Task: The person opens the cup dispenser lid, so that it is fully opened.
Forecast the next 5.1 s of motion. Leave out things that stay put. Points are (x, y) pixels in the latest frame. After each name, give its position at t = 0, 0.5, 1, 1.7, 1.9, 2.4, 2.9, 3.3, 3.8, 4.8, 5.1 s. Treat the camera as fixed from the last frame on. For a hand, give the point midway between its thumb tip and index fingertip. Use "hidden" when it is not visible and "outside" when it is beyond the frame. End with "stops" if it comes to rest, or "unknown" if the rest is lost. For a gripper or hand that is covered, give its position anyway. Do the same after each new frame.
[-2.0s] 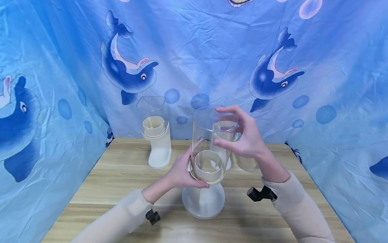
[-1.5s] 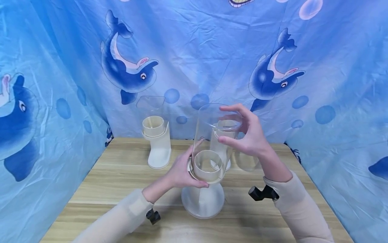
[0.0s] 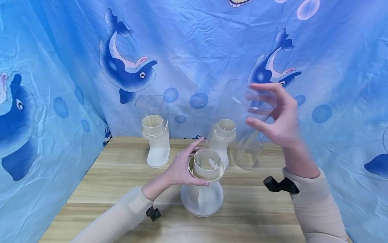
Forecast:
clear round tube cover: (233, 120) (270, 119) (282, 122) (287, 122) (287, 122) (288, 124) (288, 131) (282, 136) (275, 141) (271, 145) (271, 144)
white dispenser stand with round foot: (204, 184) (204, 184) (203, 186) (200, 184) (200, 184) (196, 182) (193, 181) (194, 180) (193, 177) (191, 167) (191, 153)
left hand: (203, 161) (210, 159) (210, 162) (208, 163) (207, 163) (203, 160) (200, 159) (200, 158) (198, 155) (197, 142) (195, 128)
right hand: (247, 101) (287, 99) (296, 98) (301, 97) (300, 97) (300, 100) (298, 108) (291, 117) (282, 124) (274, 131) (274, 131)

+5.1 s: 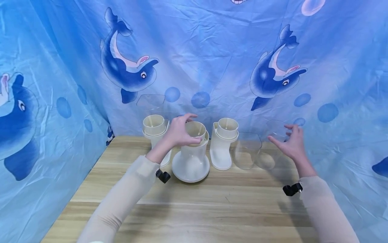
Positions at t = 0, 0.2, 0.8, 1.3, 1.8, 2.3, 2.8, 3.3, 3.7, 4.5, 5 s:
white dispenser stand with round foot: (192, 153) (192, 146) (193, 140) stops
left hand: (196, 128) (196, 122) (195, 117) (195, 117) (196, 117) (191, 101) (147, 89) (142, 105) (144, 109) stops
right hand: (277, 131) (277, 131) (277, 131) (277, 131) (277, 131) (277, 131) (276, 131) (277, 131) (277, 131) (244, 97) (191, 96)

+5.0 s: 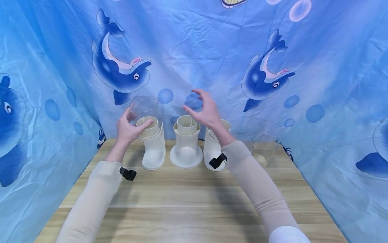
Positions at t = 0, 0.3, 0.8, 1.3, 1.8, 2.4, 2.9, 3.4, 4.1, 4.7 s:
clear flat-sided cover: (147, 115) (147, 116) (147, 116) (148, 115) (147, 117) (157, 126) (188, 140) (202, 148) stops
white dispenser stand with narrow foot: (153, 143) (153, 143) (153, 142) (154, 141) (154, 141) (162, 152) (188, 168) (199, 175) stops
left hand: (138, 111) (138, 112) (137, 111) (134, 111) (134, 114) (141, 125) (173, 145) (187, 151) (186, 149) (185, 152)
right hand: (184, 97) (159, 101) (142, 105) (143, 106) (144, 107) (156, 116) (192, 136) (207, 143) (210, 142) (211, 141)

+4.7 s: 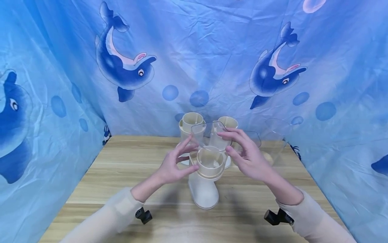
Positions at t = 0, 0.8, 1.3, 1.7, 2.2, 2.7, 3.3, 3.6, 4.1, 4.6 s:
right hand: (219, 142) (222, 140) (223, 139) (224, 139) (222, 138) (221, 138) (201, 125) (193, 137) stops

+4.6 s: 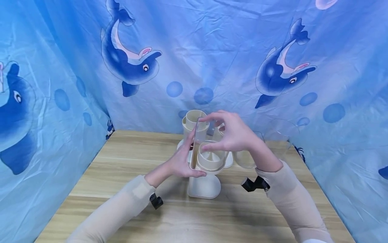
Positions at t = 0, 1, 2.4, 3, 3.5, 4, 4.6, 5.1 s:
clear flat-sided cover: (212, 143) (213, 141) (215, 145) (216, 144) (240, 139) (267, 147) (281, 156) (286, 163)
white dispenser stand with narrow foot: (206, 171) (206, 171) (208, 175) (209, 175) (206, 177) (207, 178) (205, 179) (203, 179)
left hand: (197, 151) (199, 150) (200, 153) (200, 153) (200, 154) (210, 159) stops
right hand: (197, 135) (200, 133) (201, 138) (202, 136) (237, 115) (269, 129) (282, 136) (287, 144)

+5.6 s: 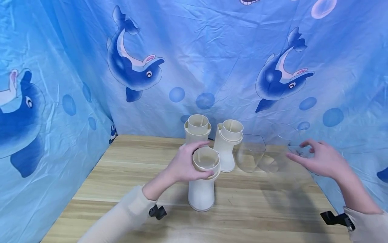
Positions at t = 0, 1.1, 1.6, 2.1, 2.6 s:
clear flat-sided cover: (292, 169) (302, 174) (303, 175) (305, 175) (303, 170)
white dispenser stand with narrow foot: (203, 180) (170, 166) (164, 154) (165, 145) (165, 143)
left hand: (208, 159) (168, 142) (160, 130) (159, 126) (157, 124)
right hand: (295, 151) (305, 158) (304, 161) (306, 164) (304, 157)

